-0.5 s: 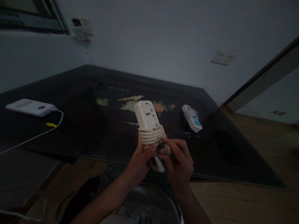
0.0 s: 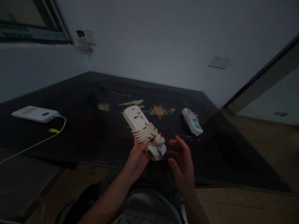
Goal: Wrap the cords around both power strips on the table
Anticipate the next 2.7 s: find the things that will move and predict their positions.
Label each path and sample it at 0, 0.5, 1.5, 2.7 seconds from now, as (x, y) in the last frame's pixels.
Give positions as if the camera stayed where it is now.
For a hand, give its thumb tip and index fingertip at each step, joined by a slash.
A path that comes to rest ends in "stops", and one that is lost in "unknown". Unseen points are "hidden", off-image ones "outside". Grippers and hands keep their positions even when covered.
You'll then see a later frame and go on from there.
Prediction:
cream power strip with wrapped cord: (144, 132) (159, 147) (169, 130) (179, 118)
left hand: (147, 138)/(148, 127) (146, 165)/(152, 136) (174, 155)/(158, 132) (182, 131)/(178, 127)
right hand: (168, 156)/(177, 138) (179, 146)/(180, 133) (173, 144)/(175, 132) (182, 125)/(182, 118)

